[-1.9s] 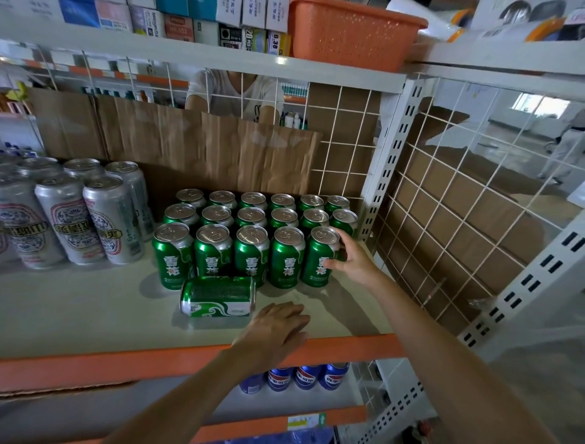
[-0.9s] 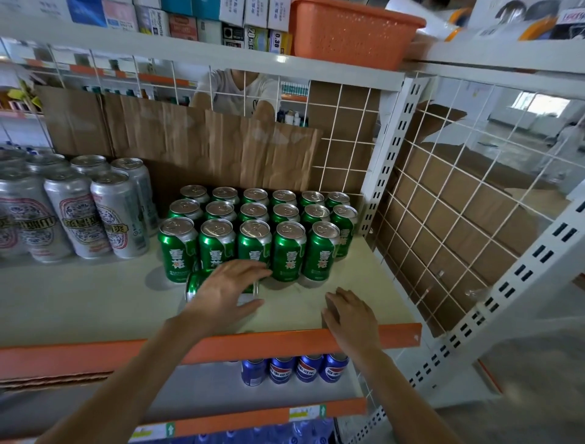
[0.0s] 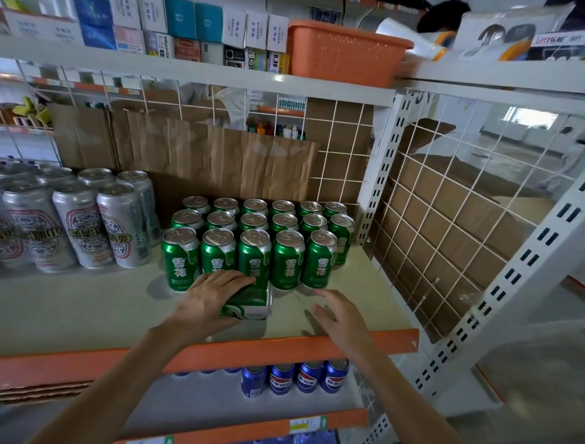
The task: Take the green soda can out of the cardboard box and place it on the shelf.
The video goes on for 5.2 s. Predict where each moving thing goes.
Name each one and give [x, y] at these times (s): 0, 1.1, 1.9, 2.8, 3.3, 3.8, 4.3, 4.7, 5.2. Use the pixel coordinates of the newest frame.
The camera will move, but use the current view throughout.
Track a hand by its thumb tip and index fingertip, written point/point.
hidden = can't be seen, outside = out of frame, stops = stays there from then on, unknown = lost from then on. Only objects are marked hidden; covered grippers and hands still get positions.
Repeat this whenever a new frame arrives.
green drink can: [238, 298] [277, 286] [280, 293] [287, 285] [287, 286] [304, 291] [348, 283] [357, 278] [351, 268]
left hand: [238, 328]/[253, 279] [276, 276]/[252, 243] [278, 287]/[275, 251] [296, 277]/[279, 239] [294, 282]/[282, 241] [305, 288]/[300, 246] [271, 322]/[268, 297] [266, 324]/[267, 297] [266, 321]/[267, 296]
right hand: [311, 302]/[309, 286] [284, 310]/[294, 285] [283, 321]/[287, 279] [268, 314]/[294, 273] [284, 310]/[297, 273] [303, 308]/[309, 271] [345, 302]/[355, 270] [350, 294]/[365, 262] [352, 285]/[360, 253]

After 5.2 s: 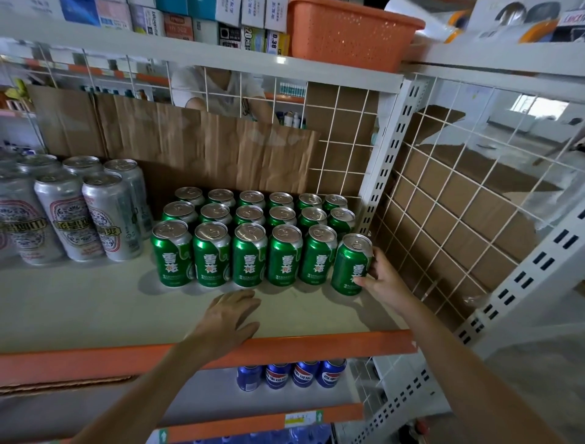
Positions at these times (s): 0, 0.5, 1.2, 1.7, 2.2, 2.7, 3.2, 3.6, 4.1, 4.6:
green drink can: [351, 265] [350, 256] stops
left hand: [260, 320]/[263, 292] [261, 317]/[263, 290] [260, 316]/[263, 291] [254, 317]/[257, 294] [224, 323]/[224, 291] [225, 362]/[221, 321] [229, 428]/[222, 374] outside/[201, 416] outside outside
right hand: [351, 282]/[361, 249] [351, 271]/[359, 238] [346, 273]/[356, 248] [334, 297]/[347, 273] [303, 312]/[319, 285] [299, 350]/[313, 311] [305, 407]/[315, 353] outside/[304, 399] outside/[296, 435] outside

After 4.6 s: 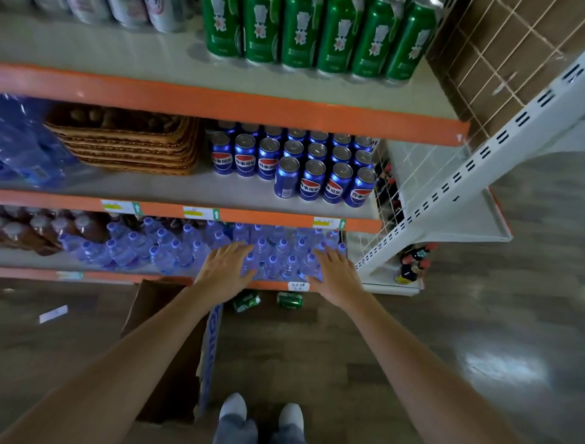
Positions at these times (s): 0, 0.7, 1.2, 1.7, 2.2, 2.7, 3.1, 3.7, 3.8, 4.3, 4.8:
green drink can: [246, 301] [246, 301] [251, 302] [252, 301] [251, 306] [254, 302] [255, 277] [241, 203] [240, 187] [223, 100] [244, 50]
green drink can: [290, 299] [290, 299] [285, 301] [284, 301] [285, 307] [298, 302] [315, 281] [333, 199] [335, 180] [347, 69] [348, 43]
left hand: [256, 266]/[252, 239] [255, 308]/[252, 292] [255, 307]/[252, 293] [253, 308]/[251, 290] [254, 312]/[254, 292] [257, 312]/[259, 284] [257, 290]/[260, 255] [243, 220]/[251, 172] [240, 204]/[249, 155] [225, 121]/[235, 60] [244, 70]/[253, 9]
right hand: [307, 274]/[315, 244] [285, 308]/[290, 288] [284, 310]/[287, 293] [284, 308]/[283, 290] [283, 316]/[282, 297] [296, 313]/[294, 288] [310, 293]/[308, 259] [324, 223]/[327, 174] [326, 205]/[329, 156] [338, 114]/[347, 52] [340, 97]/[341, 41]

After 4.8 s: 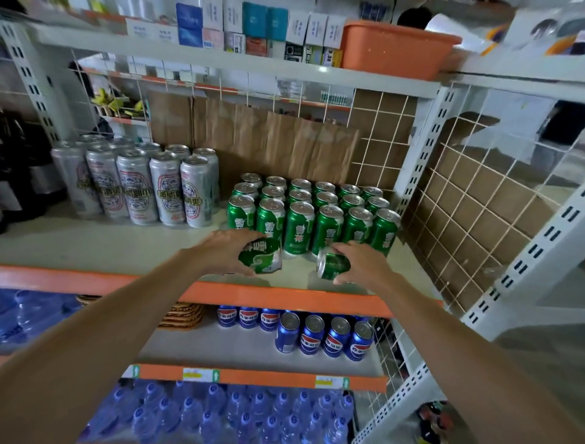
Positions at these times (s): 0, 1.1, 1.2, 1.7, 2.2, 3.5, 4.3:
green drink can: [258, 255] [278, 234] [279, 233] [285, 227] [291, 222] [297, 217] [298, 224]
green drink can: [336, 265] [335, 246] stops
left hand: [258, 273]/[265, 229] [275, 251]/[289, 210] [277, 249]/[290, 208] [280, 256]/[280, 213] [292, 256]/[284, 217] [300, 244]/[291, 223] [308, 252]/[290, 219]
right hand: [334, 281]/[330, 239] [274, 237]/[286, 224] [276, 237]/[288, 224] [283, 226]/[297, 207] [290, 221]/[306, 192] [300, 228]/[306, 204] [293, 233]/[301, 215]

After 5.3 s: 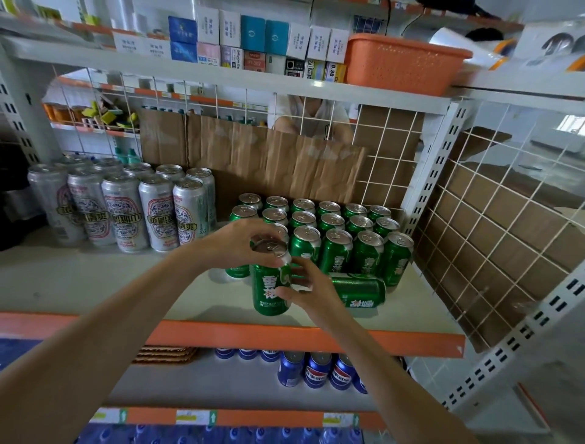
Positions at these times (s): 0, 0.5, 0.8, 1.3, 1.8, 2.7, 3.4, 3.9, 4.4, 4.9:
green drink can: [271, 278] [238, 274] [233, 272] stops
green drink can: [356, 291] [356, 291] [356, 291] [356, 291] [356, 291] [356, 291] [349, 288] [338, 290] [309, 291] [315, 280]
left hand: [286, 262]/[288, 242] [251, 265]/[252, 241] [246, 264]/[248, 241] [243, 259]/[248, 236] [263, 275]/[268, 251] [271, 318]/[271, 311] [271, 318]/[276, 302] [286, 307]/[288, 282] [307, 312]/[305, 272] [312, 305]/[300, 267]
right hand: [275, 289]/[284, 263] [273, 308]/[282, 276] [275, 308]/[282, 287] [277, 309]/[283, 292] [277, 309]/[283, 295] [292, 313]/[293, 301] [351, 306]/[350, 266] [340, 310]/[340, 268] [316, 316]/[310, 273] [329, 286]/[337, 259]

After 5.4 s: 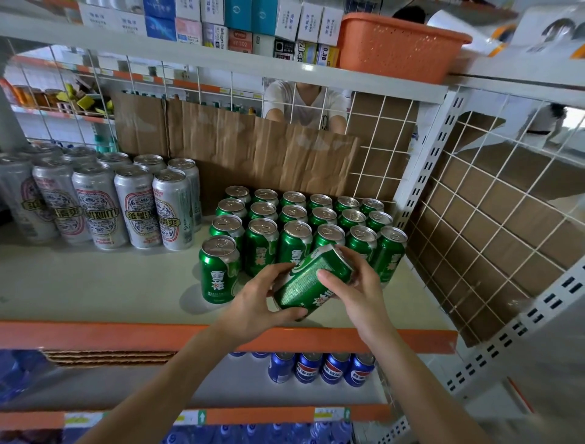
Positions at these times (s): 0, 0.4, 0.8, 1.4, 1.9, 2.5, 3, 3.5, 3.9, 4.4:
green drink can: [313, 281] [314, 279] [310, 276] [315, 276] [305, 272] [291, 276] [267, 278] [257, 273] stops
left hand: [308, 310]/[297, 265] [316, 312]/[307, 267] [316, 305]/[306, 269] [322, 305]/[309, 265] [315, 302]/[297, 262] [290, 323]/[274, 271] [244, 343]/[243, 320] stops
right hand: [314, 276]/[327, 251] [306, 272]/[316, 239] [313, 270]/[315, 251] [314, 269]/[320, 252] [305, 279]/[316, 244] [285, 291]/[299, 252] [260, 291]/[275, 255] [250, 285]/[267, 250] [250, 285]/[268, 251] [252, 287]/[270, 255]

